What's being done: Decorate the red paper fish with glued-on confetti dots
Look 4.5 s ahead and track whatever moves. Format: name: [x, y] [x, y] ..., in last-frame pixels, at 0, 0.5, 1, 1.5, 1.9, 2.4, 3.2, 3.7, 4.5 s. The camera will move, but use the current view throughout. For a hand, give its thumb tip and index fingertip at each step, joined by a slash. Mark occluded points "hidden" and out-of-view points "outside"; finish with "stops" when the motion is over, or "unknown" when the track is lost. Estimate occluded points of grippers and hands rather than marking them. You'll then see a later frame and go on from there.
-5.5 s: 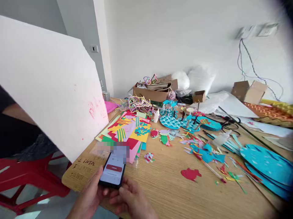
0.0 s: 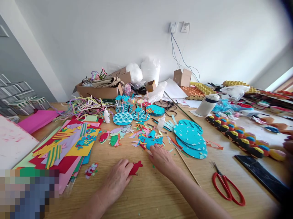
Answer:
white glue bottle with yellow label: [161, 122] [161, 122] [161, 122] [161, 122] [161, 122] [163, 119] [139, 177] [150, 173] [138, 157]
clear pen with red ends: [146, 150] [149, 148] [151, 153] [149, 152] [152, 155] [152, 155] [152, 155] [152, 155] hidden
left hand: [129, 175]/[134, 170] [121, 166]/[126, 165] [120, 181]/[130, 170] [100, 180]/[109, 176] [111, 181]/[120, 177] [116, 175]/[124, 175] [139, 179]/[146, 170] [139, 170]/[152, 161] [122, 186]/[129, 171]
right hand: [152, 154]/[152, 154] [153, 154]/[154, 158] [158, 160]/[155, 158] [154, 158]/[152, 156] [163, 130]/[166, 126] [161, 121]/[162, 119] [143, 190]/[137, 169] [149, 180]/[153, 164] [134, 161]/[135, 153]

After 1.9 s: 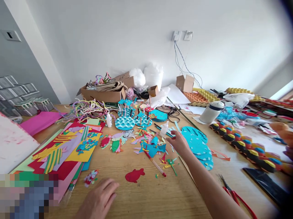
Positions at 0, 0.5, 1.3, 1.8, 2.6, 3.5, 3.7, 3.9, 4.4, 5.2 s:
white glue bottle with yellow label: [164, 129] [166, 126] [143, 191] [155, 187] [141, 166] [138, 168] [137, 169] [137, 169] stops
left hand: [111, 192]/[120, 188] [116, 186]/[125, 185] [143, 193]/[150, 182] [143, 183]/[156, 173] [123, 197]/[130, 181] [128, 198]/[131, 181] stops
right hand: [167, 137]/[169, 133] [164, 127]/[165, 125] [146, 206]/[140, 180] [152, 194]/[157, 175] [137, 171]/[138, 162] [135, 171]/[137, 170] [134, 171]/[136, 171] [134, 171]/[135, 172] [131, 171]/[134, 173] [132, 171]/[135, 174]

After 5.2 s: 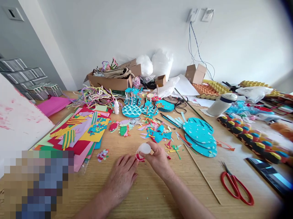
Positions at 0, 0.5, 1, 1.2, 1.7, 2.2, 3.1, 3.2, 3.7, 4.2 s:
right hand: [140, 151]/[144, 154] [142, 150]/[144, 148] [142, 152]/[144, 146] [141, 153]/[144, 146] [142, 151]/[144, 149] [142, 150]/[145, 150] [139, 151]/[144, 152] [140, 152]/[144, 153] [139, 152]/[144, 152] [140, 151]/[143, 150]

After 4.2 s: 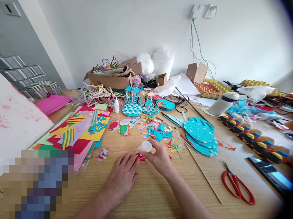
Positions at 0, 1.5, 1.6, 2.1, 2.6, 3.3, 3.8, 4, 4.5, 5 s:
white glue bottle with yellow label: [145, 147] [150, 148] [148, 148] [147, 150] [147, 152] [154, 147] [151, 146] [152, 146] [148, 146] [153, 146]
right hand: [140, 151]/[144, 150] [144, 151]/[148, 151] [143, 151]/[148, 151] [142, 154]/[146, 153] [142, 156]/[147, 154] [148, 150]/[152, 147] [147, 149]/[149, 146] [148, 149]/[150, 146] [144, 149]/[146, 147] [148, 149]/[150, 146]

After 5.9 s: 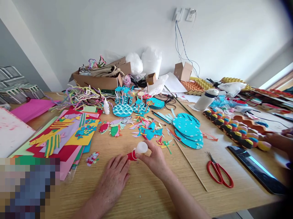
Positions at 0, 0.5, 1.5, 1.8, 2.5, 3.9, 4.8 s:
white glue bottle with yellow label: [141, 148] [142, 145] [138, 147] [140, 146] [136, 146] [140, 147] [147, 142]
right hand: [137, 152]/[140, 150] [138, 149]/[139, 145] [133, 152]/[136, 150] [136, 150]/[138, 146] [131, 150]/[134, 147] [136, 151]/[138, 149] [141, 146]/[144, 143]

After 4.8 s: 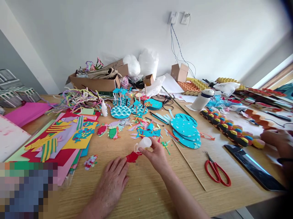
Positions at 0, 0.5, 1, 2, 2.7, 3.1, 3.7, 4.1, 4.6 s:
white glue bottle with yellow label: [145, 144] [136, 147] [138, 146] [141, 146] [158, 115] [154, 112] stops
left hand: [125, 173]/[129, 164] [125, 173]/[129, 164] [124, 173]/[129, 164] [142, 148]/[140, 140] [136, 149]/[137, 141] [98, 162]/[103, 155] [84, 163]/[90, 162] [90, 161]/[93, 162] [86, 161]/[90, 162]
right hand: [139, 148]/[142, 145] [133, 151]/[135, 148] [134, 151]/[136, 147] [147, 148]/[144, 145] [151, 122]/[152, 116] [152, 117]/[153, 114] [161, 123]/[162, 122] [159, 147]/[158, 150] [153, 157]/[152, 161]

